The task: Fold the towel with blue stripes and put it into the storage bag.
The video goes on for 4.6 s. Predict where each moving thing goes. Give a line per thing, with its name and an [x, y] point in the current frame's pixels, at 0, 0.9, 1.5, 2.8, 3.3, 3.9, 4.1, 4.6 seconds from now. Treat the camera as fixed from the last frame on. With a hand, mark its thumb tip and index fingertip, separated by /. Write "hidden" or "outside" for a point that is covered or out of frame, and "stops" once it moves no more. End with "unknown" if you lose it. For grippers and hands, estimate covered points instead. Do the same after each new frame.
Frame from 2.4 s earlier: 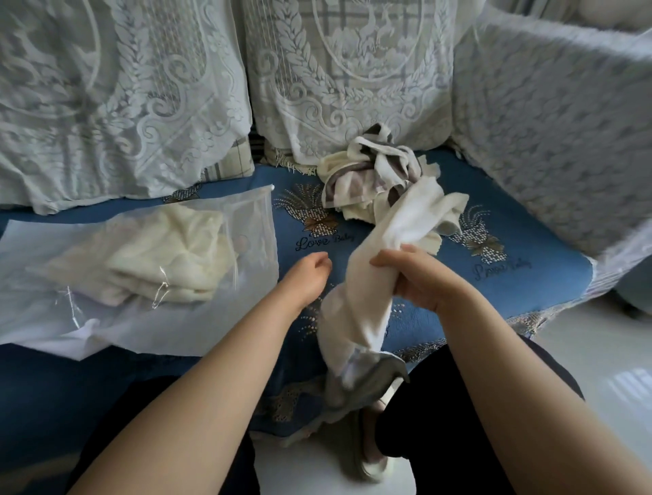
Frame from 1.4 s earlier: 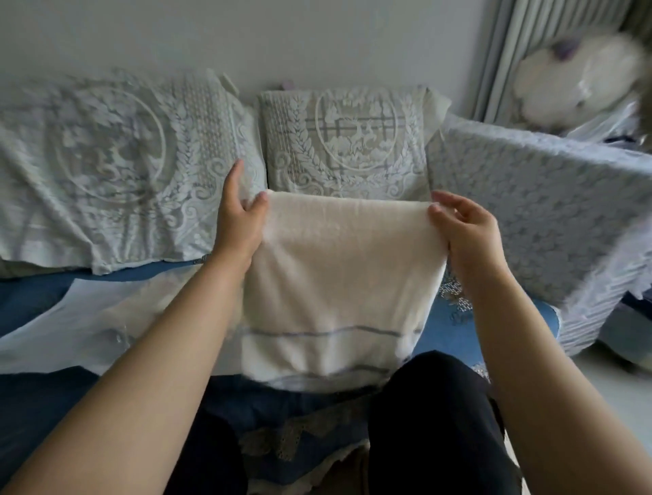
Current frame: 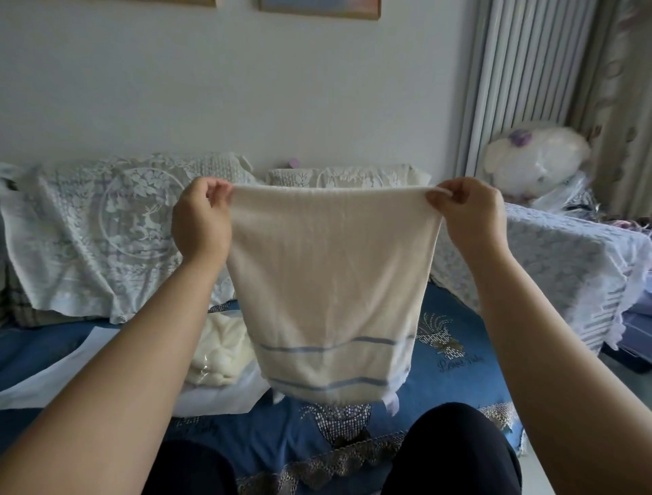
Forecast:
white towel with blue stripes: [332, 286] [341, 261] [349, 334] [354, 398] [358, 386] [338, 340] [323, 321] [298, 348]
translucent plastic storage bag: [209, 373] [209, 373] [209, 373] [209, 373] [209, 373] [209, 373] [209, 373] [178, 350]
left hand: [221, 182]/[220, 183] [252, 193]/[250, 200] [272, 226]/[271, 231] [309, 408]/[282, 371] [302, 363]/[297, 343] [293, 315]/[281, 315] [328, 313]/[317, 310] [255, 346]/[247, 323]
right hand: [431, 190]/[433, 191] [431, 193]/[434, 194] [405, 221]/[405, 225] [402, 381]/[416, 388] [417, 385]/[407, 373] [378, 305]/[378, 317] [328, 296]/[322, 321] [307, 330]/[306, 333]

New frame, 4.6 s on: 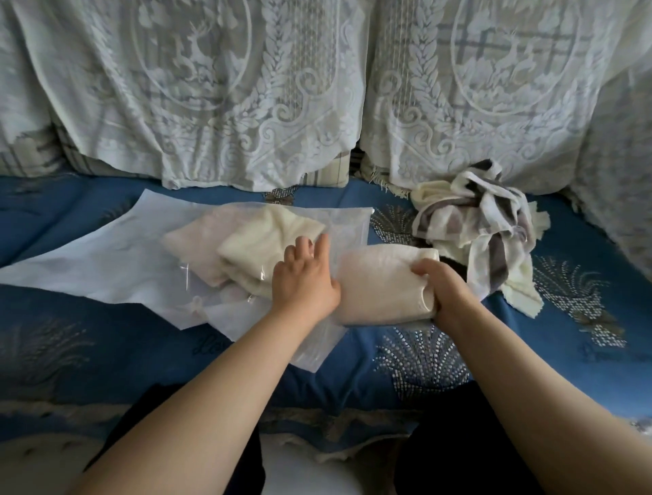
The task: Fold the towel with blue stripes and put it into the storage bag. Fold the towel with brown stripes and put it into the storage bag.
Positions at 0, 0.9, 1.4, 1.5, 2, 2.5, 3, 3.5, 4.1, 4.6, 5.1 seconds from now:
white towel with blue stripes: [385, 285] [252, 301] [270, 284] stops
towel with brown stripes: [481, 219] [481, 219] [481, 219] [481, 219] [483, 217] [479, 214] [478, 254] [458, 302] [482, 321] [500, 352] [529, 319]
translucent plastic storage bag: [224, 267] [231, 273] [217, 265] [218, 263] [255, 268] stops
left hand: [329, 274]/[320, 238] [297, 253]/[299, 274] [258, 242]/[270, 254] [274, 238]/[285, 250] [368, 243]/[359, 257] [419, 246]/[405, 262] [405, 265]/[414, 217] [449, 332]/[437, 305] [458, 269]/[446, 262] [458, 343]/[444, 347] [484, 128]/[498, 141]
right hand: [408, 269]/[403, 271] [294, 300]/[295, 299] [263, 291]/[252, 286] [285, 290]/[276, 289] [463, 254]/[461, 253] [473, 235]/[479, 238] [454, 297]/[458, 306] [467, 296]/[484, 319] [544, 308]/[519, 288] [585, 364]/[570, 343] outside

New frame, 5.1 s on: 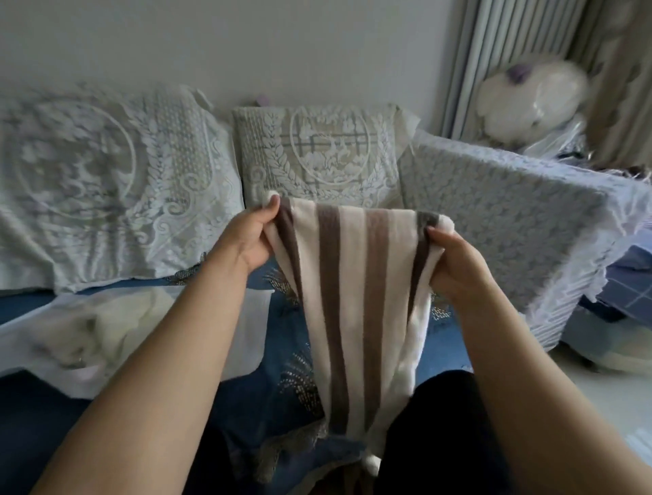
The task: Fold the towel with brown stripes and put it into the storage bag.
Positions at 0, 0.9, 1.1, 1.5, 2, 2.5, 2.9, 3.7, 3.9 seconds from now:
towel with brown stripes: [357, 306] [324, 254] [326, 261] [326, 264] [345, 257] [350, 325] [347, 333] [323, 290] [239, 312]
left hand: [279, 201]/[289, 206] [183, 117]/[169, 117] [206, 137]/[211, 133] [225, 156]/[228, 161] [255, 231]/[252, 242] [287, 272]/[270, 260] [281, 313]/[279, 318] [229, 307]/[229, 318] [226, 305]/[226, 318]
right hand: [424, 234]/[415, 226] [461, 134]/[461, 128] [441, 150]/[430, 140] [427, 143]/[423, 145] [432, 234]/[430, 236] [406, 278]/[425, 267] [364, 383]/[355, 335] [350, 292]/[341, 290] [258, 337]/[246, 330]

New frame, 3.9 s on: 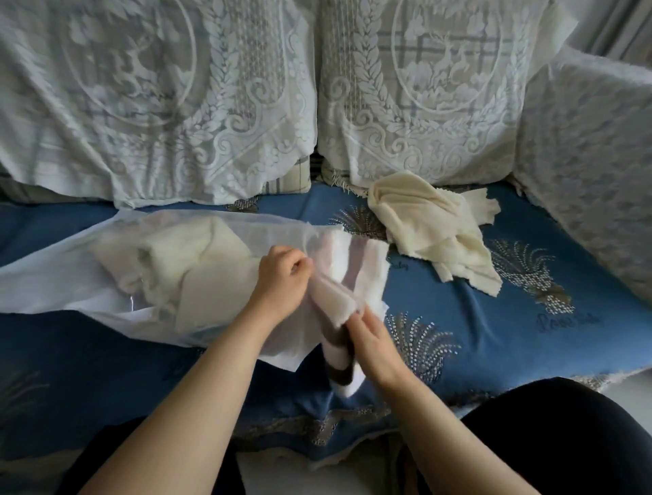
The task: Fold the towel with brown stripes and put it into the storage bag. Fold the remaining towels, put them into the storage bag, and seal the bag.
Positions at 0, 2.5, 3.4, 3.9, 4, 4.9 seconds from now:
towel with brown stripes: [348, 296] [218, 273] [221, 287] stops
large cream towel: [430, 225] [430, 225] [433, 222] [434, 224] [430, 224] [399, 312]
translucent plastic storage bag: [183, 278] [150, 283] [202, 300] stops
left hand: [304, 260]/[303, 279] [150, 273]/[193, 248] [321, 259]/[317, 261] [345, 273]/[345, 275] [346, 273]/[346, 273] [384, 312]/[377, 313]
right hand: [344, 312]/[327, 298] [177, 326]/[179, 319] [409, 262]/[422, 239] [407, 228]/[403, 224] [391, 231]/[388, 230] [421, 308]/[425, 310]

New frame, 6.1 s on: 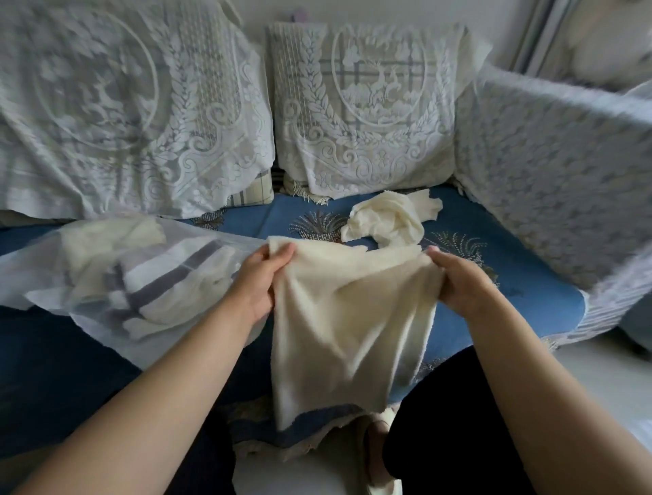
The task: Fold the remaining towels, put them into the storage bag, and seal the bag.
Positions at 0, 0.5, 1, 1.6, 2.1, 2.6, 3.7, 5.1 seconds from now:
large cream towel: [351, 316] [367, 238] [367, 205] [379, 306] [357, 280] [347, 250] [200, 305] [185, 265]
translucent plastic storage bag: [138, 284] [138, 284] [138, 284] [138, 284] [138, 284] [138, 285] [112, 264] [119, 275]
left hand: [296, 247]/[297, 246] [254, 115]/[229, 151] [259, 131]/[241, 136] [294, 315]/[285, 320] [250, 275]/[234, 236] [220, 248]/[224, 264] [181, 236]/[196, 243] [156, 231]/[178, 232]
right hand: [422, 249]/[414, 256] [521, 120]/[515, 106] [508, 103]/[510, 109] [466, 296]/[475, 304] [379, 321]/[380, 276] [368, 245]/[371, 221] [177, 285]/[203, 294] [155, 308]/[153, 296]

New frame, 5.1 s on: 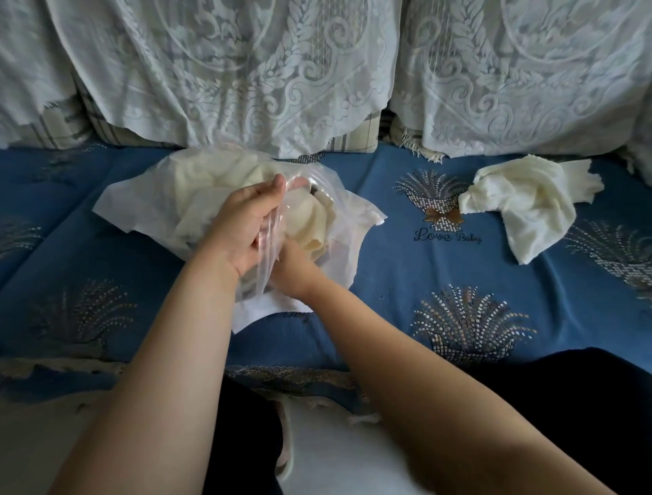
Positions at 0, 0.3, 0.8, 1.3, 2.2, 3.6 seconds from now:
small off-white towel: [525, 202] [525, 202] [525, 202] [530, 193] [462, 295] [553, 221]
translucent plastic storage bag: [234, 219] [245, 218] [263, 212] stops
left hand: [284, 175]/[305, 180] [312, 189]/[321, 201] [358, 169]/[356, 169] [438, 199]/[443, 191] [437, 281]/[421, 287] [411, 189]/[413, 194]
right hand: [263, 259]/[260, 245] [323, 301]/[316, 282] [386, 249]/[365, 237] [537, 244]/[539, 237] [495, 260]/[521, 274] outside

